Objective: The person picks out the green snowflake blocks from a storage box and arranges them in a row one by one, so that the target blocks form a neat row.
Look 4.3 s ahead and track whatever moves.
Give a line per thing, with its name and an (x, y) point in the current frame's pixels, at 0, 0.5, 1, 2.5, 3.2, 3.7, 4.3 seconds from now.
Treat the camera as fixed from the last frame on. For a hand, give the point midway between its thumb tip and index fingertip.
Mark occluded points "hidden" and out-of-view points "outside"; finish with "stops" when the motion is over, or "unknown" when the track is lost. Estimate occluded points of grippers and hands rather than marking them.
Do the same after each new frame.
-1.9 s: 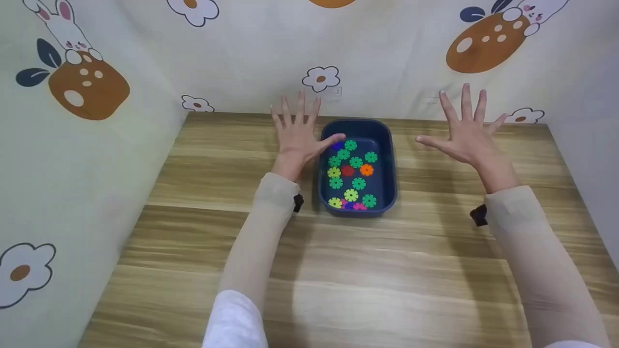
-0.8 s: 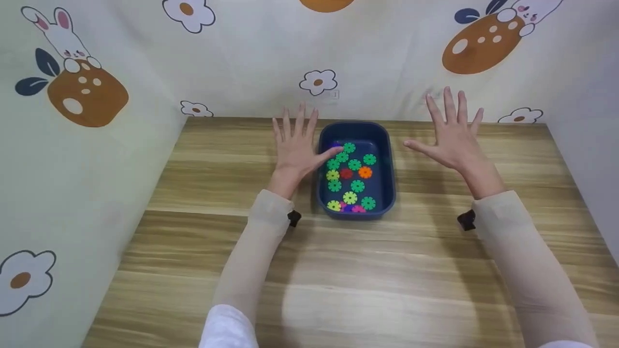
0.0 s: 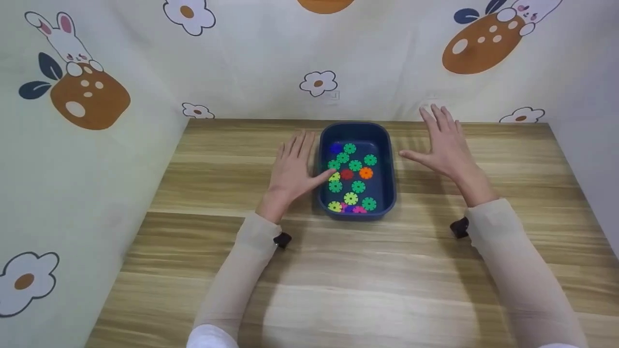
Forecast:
left hand: (320, 154) (321, 167) (323, 179) (323, 190) stops

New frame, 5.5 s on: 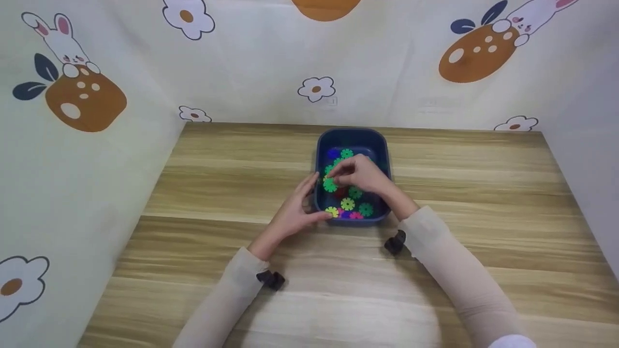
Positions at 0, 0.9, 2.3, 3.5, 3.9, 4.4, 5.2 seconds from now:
green snowflake block: (330, 185) (348, 163) (384, 143) (407, 145) (407, 148) (404, 154) (403, 159)
right hand: (326, 181) (347, 159) (386, 140) (410, 145) (410, 148) (407, 153) (406, 159)

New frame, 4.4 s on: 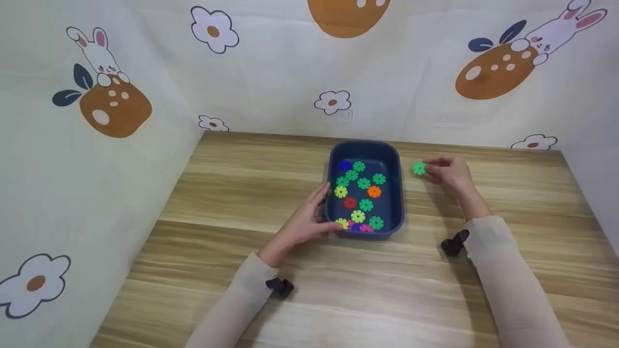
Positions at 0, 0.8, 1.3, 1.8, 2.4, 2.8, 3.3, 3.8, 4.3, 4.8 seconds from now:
right hand: (421, 167) (420, 173) (425, 171) (426, 166) (422, 161) (418, 157) (408, 154) (394, 153) (382, 153) (369, 155)

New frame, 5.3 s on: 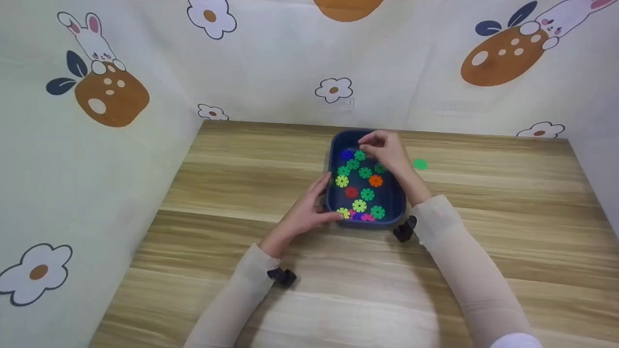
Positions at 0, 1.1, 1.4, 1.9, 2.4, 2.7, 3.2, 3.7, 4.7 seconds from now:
right hand: (357, 148) (343, 164) (341, 173) (342, 181) (342, 182) (341, 183) (341, 180) (336, 178) (344, 161)

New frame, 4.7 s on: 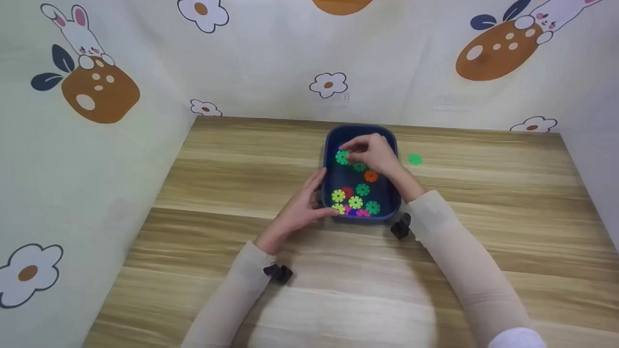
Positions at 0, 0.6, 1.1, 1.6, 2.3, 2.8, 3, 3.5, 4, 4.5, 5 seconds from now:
green snowflake block: (342, 157) (363, 145) (386, 139) (405, 139) (423, 146) (430, 153) (431, 157) stops
right hand: (339, 156) (363, 143) (386, 137) (406, 138) (425, 146) (430, 154) (430, 157) (429, 160) (429, 161) (435, 149) (427, 139)

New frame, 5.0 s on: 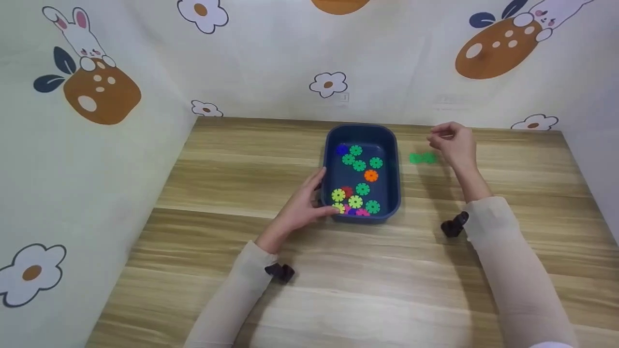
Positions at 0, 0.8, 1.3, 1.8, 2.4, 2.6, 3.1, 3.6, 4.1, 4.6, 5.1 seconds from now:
right hand: (427, 137) (402, 134) (388, 134) (374, 137) (361, 142) (358, 143) (351, 162) (350, 171) (345, 172) (344, 169) (345, 162)

